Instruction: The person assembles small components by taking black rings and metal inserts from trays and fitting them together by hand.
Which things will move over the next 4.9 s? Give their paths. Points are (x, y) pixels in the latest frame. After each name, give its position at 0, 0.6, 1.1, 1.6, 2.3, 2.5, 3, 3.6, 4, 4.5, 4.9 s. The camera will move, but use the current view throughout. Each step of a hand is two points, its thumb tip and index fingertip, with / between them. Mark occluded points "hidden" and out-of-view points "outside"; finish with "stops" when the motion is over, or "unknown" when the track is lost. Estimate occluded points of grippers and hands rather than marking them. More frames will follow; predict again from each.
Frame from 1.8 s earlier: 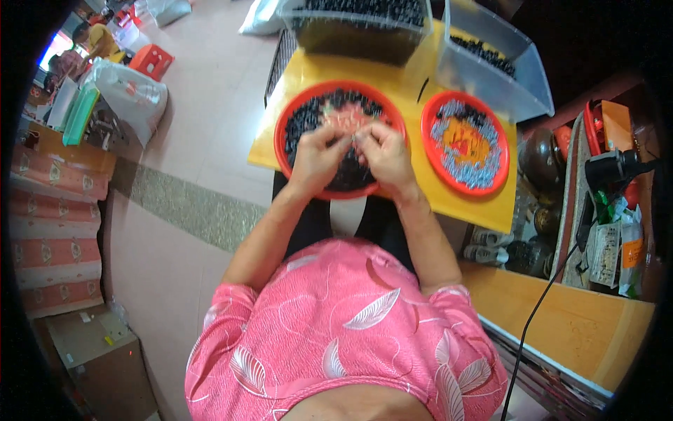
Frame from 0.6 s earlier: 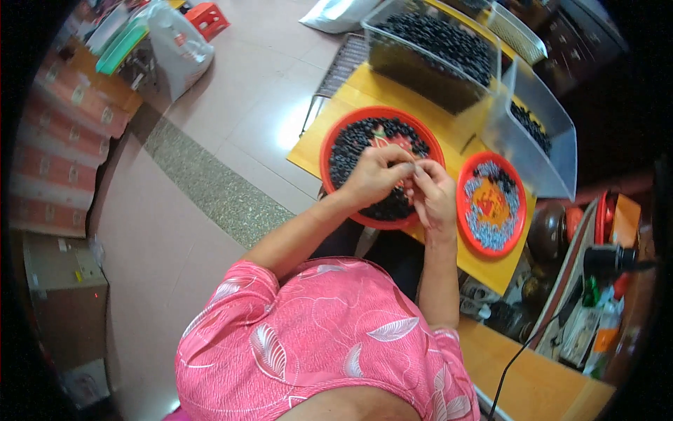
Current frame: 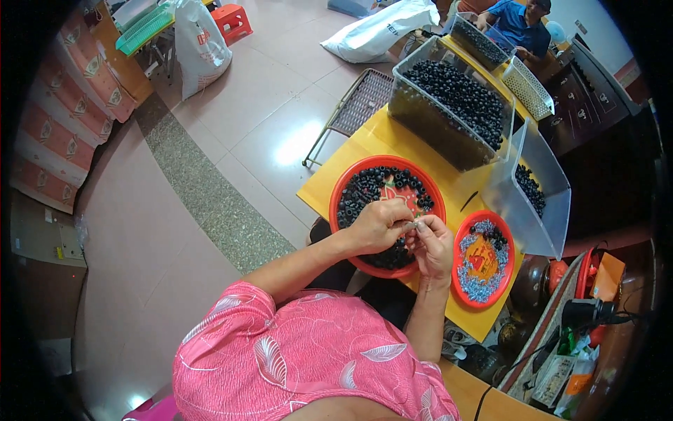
black ring: hidden hidden hidden hidden hidden hidden (390, 217) (383, 228) (383, 235) (382, 235) (362, 217)
small metal insert: (413, 223) (421, 223) (420, 219) (416, 220) (430, 225) (437, 227) (412, 230) (394, 234) (383, 241) hidden hidden
left hand: (410, 226)/(410, 220) (415, 230)/(412, 224) (416, 222)/(408, 227) (413, 218)/(412, 232) (416, 220)/(410, 234) (413, 204)/(413, 205) (387, 218)/(397, 213) (376, 229)/(386, 220) (379, 238)/(386, 229) (377, 237)/(383, 228) (354, 218)/(363, 210)
right hand: (422, 223)/(417, 223) (427, 221)/(420, 227) (425, 220)/(423, 220) (432, 219)/(423, 219) (435, 228)/(432, 226) (440, 228)/(439, 224) (416, 234)/(416, 227) (397, 240)/(398, 234) (387, 246)/(387, 240) (406, 237)/(406, 232) (391, 217)/(390, 210)

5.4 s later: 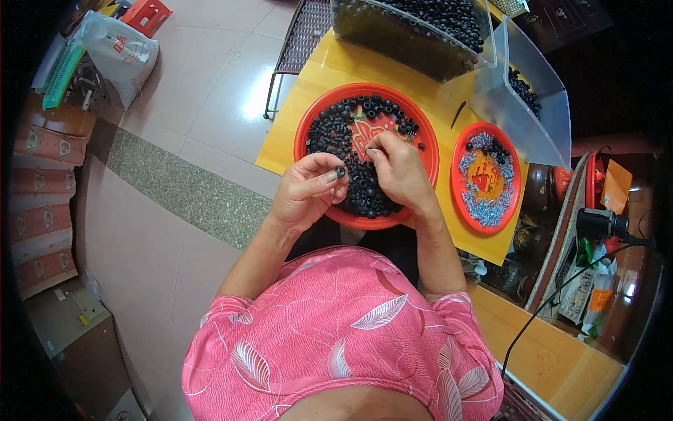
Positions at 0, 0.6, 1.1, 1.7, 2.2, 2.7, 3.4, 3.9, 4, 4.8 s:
black ring: (340, 172) (369, 180) (369, 180) (368, 187) (371, 204) (372, 213) (459, 140) hidden hidden hidden
left hand: (332, 176)/(339, 162) (358, 184)/(368, 170) (361, 184)/(367, 170) (361, 191)/(364, 173) (368, 206)/(372, 194) (372, 223)/(375, 209) (342, 191)/(344, 173) (333, 117)/(350, 108) (335, 115)/(348, 109) (348, 127)/(356, 119)
right hand: (374, 152)/(373, 148) (382, 178)/(379, 174) (384, 180)/(380, 174) (379, 191)/(377, 182) (379, 207)/(372, 194) (376, 216)/(369, 209) (470, 146)/(457, 136) (430, 143)/(426, 137) (413, 148)/(408, 139) (395, 157)/(396, 152)

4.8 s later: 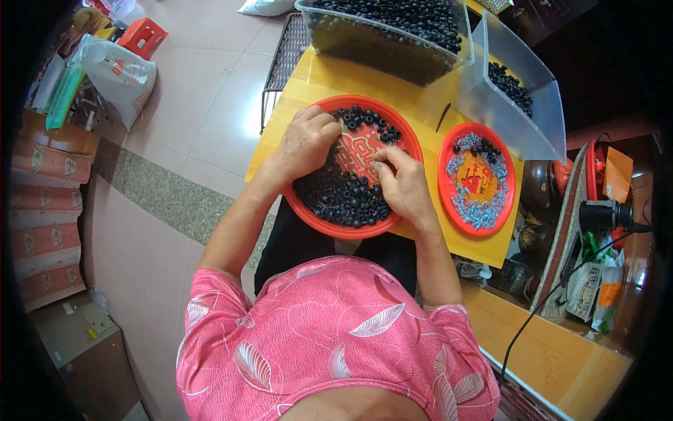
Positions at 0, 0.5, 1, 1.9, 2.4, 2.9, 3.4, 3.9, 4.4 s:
black ring: hidden (339, 172) (352, 194) (320, 182) (332, 186) (353, 198) (353, 204) (351, 208) (355, 218)
small black cap: hidden hidden hidden hidden (359, 173) (372, 193) (359, 203) hidden hidden
left hand: (331, 139)/(338, 132) (341, 183)/(341, 165) (351, 202)/(351, 189) (312, 185)/(320, 172) (324, 193)/(329, 177) (347, 204)/(351, 188) (350, 212)/(353, 195) (352, 214)/(352, 204) (356, 226)/(358, 211)
right hand: (378, 166)/(379, 161) (370, 184)/(367, 177) (361, 195)/(362, 185) (343, 137)/(341, 134) (366, 170)/(361, 165) (382, 192)/(378, 186) (366, 204)/(366, 201) (363, 207)/(362, 200) (364, 216)/(350, 215)

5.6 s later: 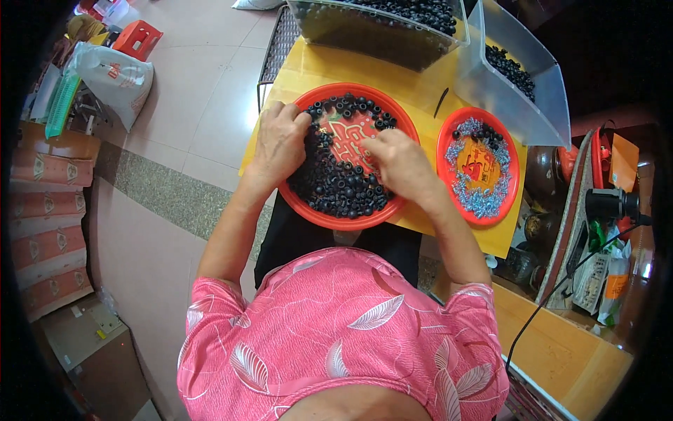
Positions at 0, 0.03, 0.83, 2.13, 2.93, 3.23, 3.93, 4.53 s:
black ring: hidden hidden (329, 165) (342, 187) (328, 173) (331, 181) (318, 185) (310, 176)
left hand: (300, 130)/(302, 127) (303, 132)/(305, 128) (319, 164)/(327, 150) (336, 183)/(342, 182) (319, 177)/(327, 161) (324, 183)/(331, 170) (312, 191)/(318, 175) (303, 181)/(308, 165)
right hand: (385, 153)/(373, 142) (377, 157)/(364, 148) (367, 169)/(360, 162) (349, 198)/(349, 195) (363, 169)/(350, 162) (352, 182)/(349, 175) (359, 166)/(359, 163) (348, 170)/(348, 161)

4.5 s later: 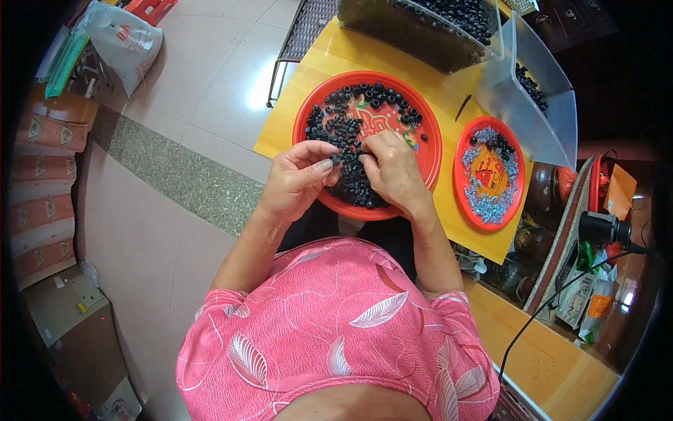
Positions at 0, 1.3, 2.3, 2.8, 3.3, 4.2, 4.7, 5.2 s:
black ring: (335, 159) (365, 172) (372, 189) (437, 147) hidden hidden hidden hidden
small metal insert: hidden hidden hidden hidden hidden (396, 139) (400, 144) (409, 135)
left hand: (328, 164)/(334, 148) (359, 176)/(364, 160) (373, 197)/(379, 183) (333, 115)/(339, 97) (325, 102)/(330, 92) (386, 140)/(390, 142) (396, 142)/(401, 142) (392, 138)/(396, 142)
right hand: (370, 158)/(371, 150) (384, 172)/(382, 169) (385, 185)/(374, 184) (448, 147)/(436, 146) (542, 92)/(548, 93) (411, 150)/(408, 140) (401, 147)/(395, 146) (415, 139)/(413, 140)

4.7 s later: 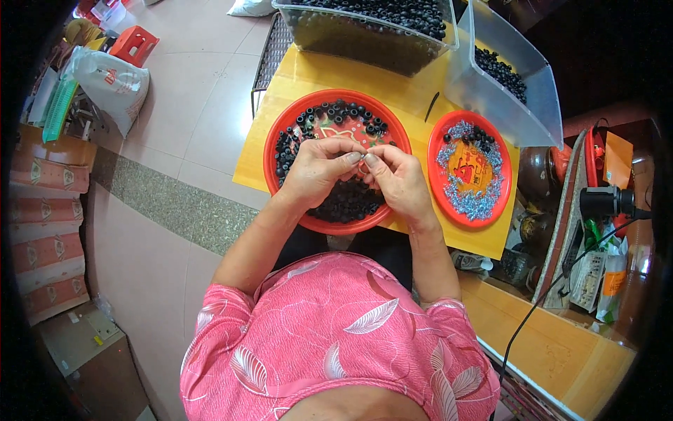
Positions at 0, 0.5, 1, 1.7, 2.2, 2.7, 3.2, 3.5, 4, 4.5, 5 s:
black ring: hidden hidden (334, 161) (336, 174) (330, 168) (325, 163) (323, 179) (323, 185) (329, 190) (320, 178) (321, 176)
small metal insert: (364, 156) (373, 145) (367, 161) (360, 179) (351, 163) (345, 151) (365, 167) (342, 183) (333, 190) hidden hidden
left hand: (358, 155)/(365, 154) (358, 151)/(363, 154) (328, 161)/(339, 149) (334, 174)/(342, 164) (345, 182)/(358, 173) (318, 160)/(326, 156) (321, 185)/(321, 169) (321, 192)/(323, 175) (325, 197)/(330, 182) (312, 182)/(321, 168) (311, 181)/(321, 166)
right hand: (366, 158)/(361, 158) (379, 149)/(378, 150) (371, 162)/(368, 162) (368, 175)/(361, 172) (368, 172)/(357, 178) (349, 156)/(353, 153) (369, 163)/(362, 158) (349, 179)/(345, 177) (337, 193)/(337, 183) (354, 152)/(356, 146) (348, 153)/(352, 148)

